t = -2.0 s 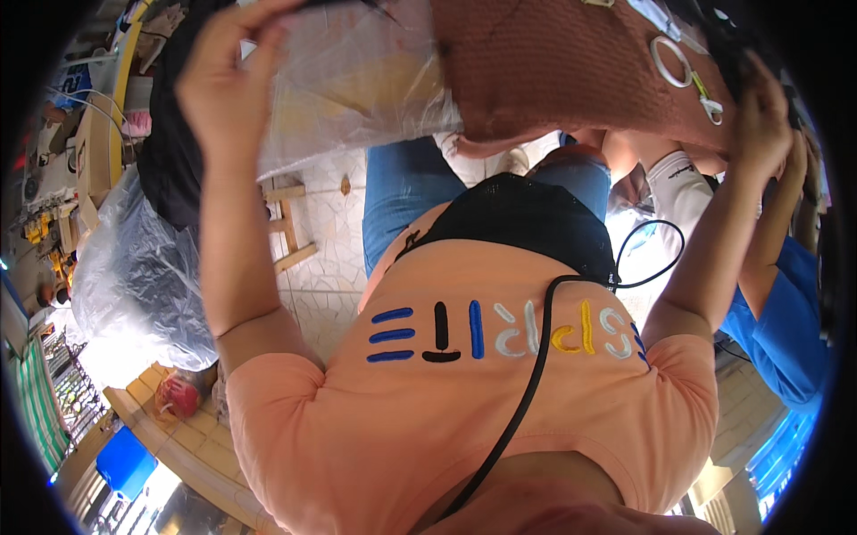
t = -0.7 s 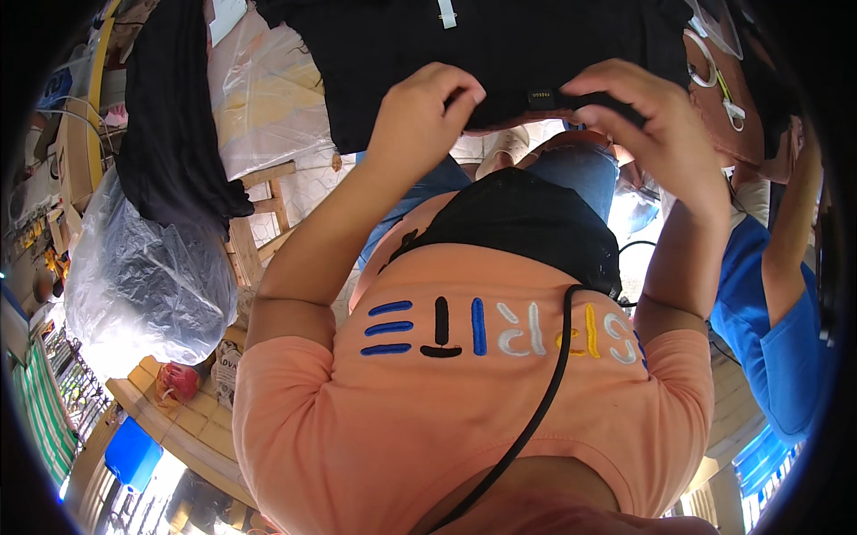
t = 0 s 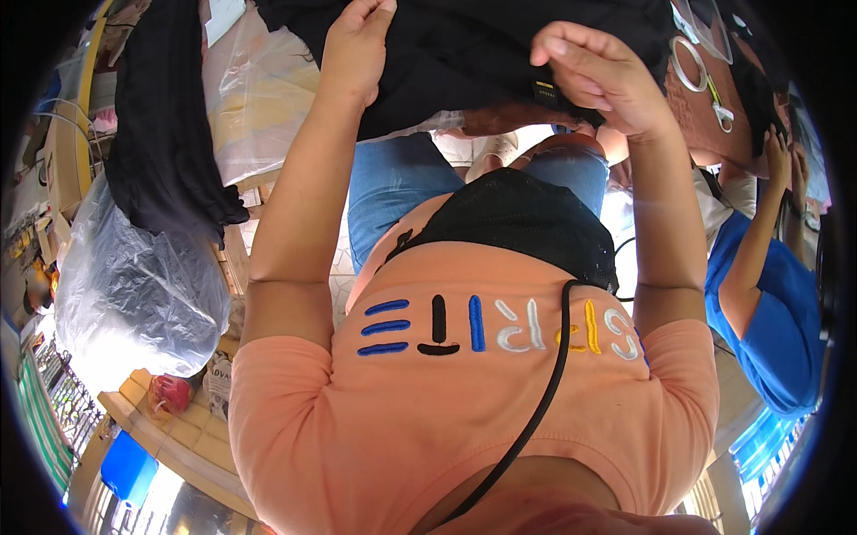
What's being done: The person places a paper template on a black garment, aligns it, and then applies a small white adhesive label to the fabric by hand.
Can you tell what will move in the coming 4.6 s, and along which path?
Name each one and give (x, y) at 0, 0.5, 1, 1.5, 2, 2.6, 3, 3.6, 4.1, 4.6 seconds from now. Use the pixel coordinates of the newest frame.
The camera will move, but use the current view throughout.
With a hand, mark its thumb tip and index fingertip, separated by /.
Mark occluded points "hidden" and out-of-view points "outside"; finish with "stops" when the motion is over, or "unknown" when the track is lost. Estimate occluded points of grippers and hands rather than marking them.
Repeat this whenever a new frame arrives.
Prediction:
black garment: (469, 51) (559, 23) (482, 51) (489, 50) (490, 51) (499, 26) (473, 20) (496, 9) (512, 34) (524, 40)
small white adhesive label: (459, 20) (459, 20) (459, 20) (459, 20) (459, 20) (459, 20) (459, 20) (459, 20) (459, 20) outside
left hand: (387, 1)/outside (501, 33)/(506, 12) (405, 14)/(405, 16) (416, 14)/(412, 19) (418, 16)/(405, 17) outside (538, 113)/(538, 87) (460, 15)/(487, 39) (473, 21)/outside outside
right hand: (552, 43)/(538, 62) (481, 44)/(476, 42) (614, 62)/(595, 69) (711, 76)/(702, 61) (757, 85)/(752, 74) (554, 58)/(543, 53) (500, 23)/(503, 3) (493, 7)/outside outside (495, 26)/(503, 4)

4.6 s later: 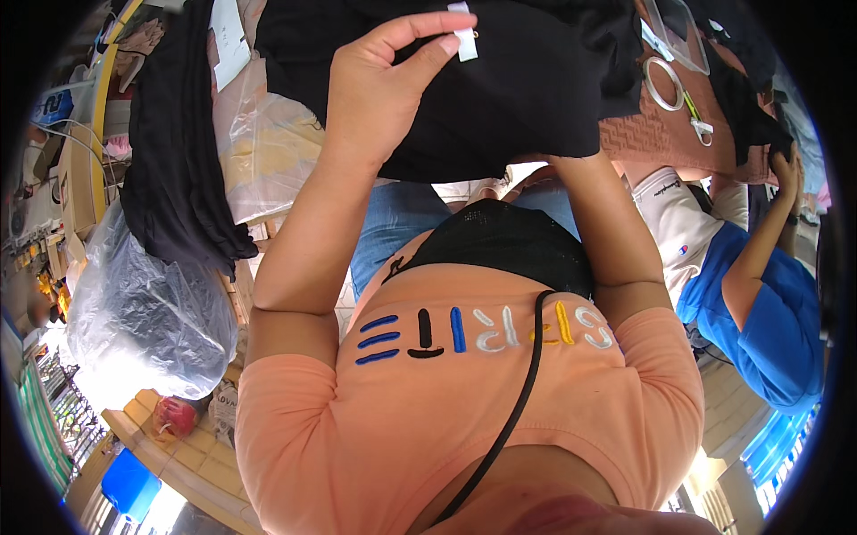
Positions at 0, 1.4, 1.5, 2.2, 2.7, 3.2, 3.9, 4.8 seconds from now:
black garment: (489, 87) (475, 99) (476, 100) (474, 101) (475, 101) (473, 108) (466, 124) (478, 120)
small white adhesive label: (463, 32) (445, 52) (444, 52) (443, 54) (443, 55) (453, 66) (468, 82) (449, 78)
left hand: (456, 42)/(462, 24) (439, 47)/(439, 28) (437, 46)/(436, 25) (437, 49)/(436, 32) (436, 48)/(438, 34) (454, 59)/(456, 48) (467, 76)/(467, 66) (446, 70)/(447, 60)
right hand: (463, 74)/(469, 52) (453, 68)/(457, 49) (454, 67)/(457, 48) (463, 65)/(460, 41) (469, 65)/(462, 39) (533, 175)/(518, 156) (496, 54)/(497, 52) (727, 126)/(716, 113)

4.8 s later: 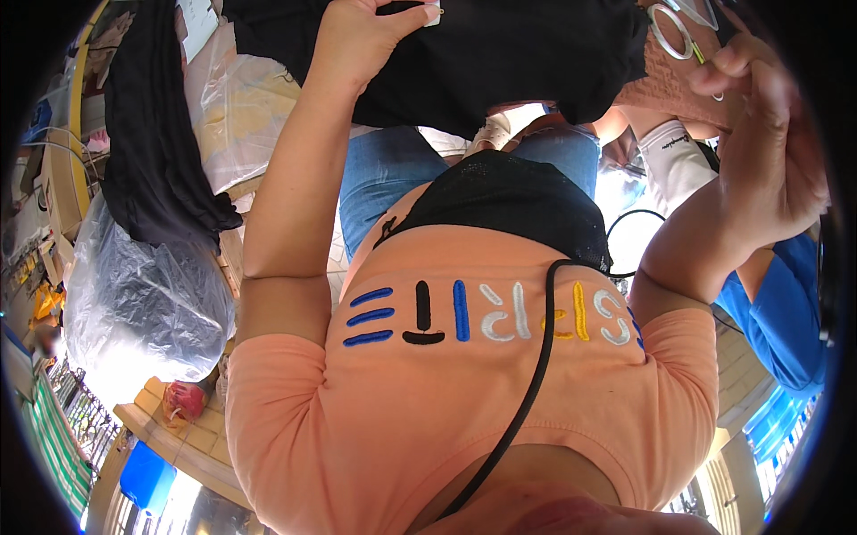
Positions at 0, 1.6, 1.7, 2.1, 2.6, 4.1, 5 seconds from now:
black garment: (469, 60) (456, 82) (456, 83) (456, 86) (456, 76) (470, 65) (465, 67)
small white adhesive label: (433, 13) (456, 42) (457, 43) (461, 48) (462, 30) (445, 19) (445, 22)
left hand: (430, 9)/outside (454, 35)/(458, 24) unknown
right hand: (755, 70)/(743, 53) (516, 59)/(499, 41) (515, 58)/(498, 41) (505, 57)/(493, 42) (489, 10)/(484, 3) unknown

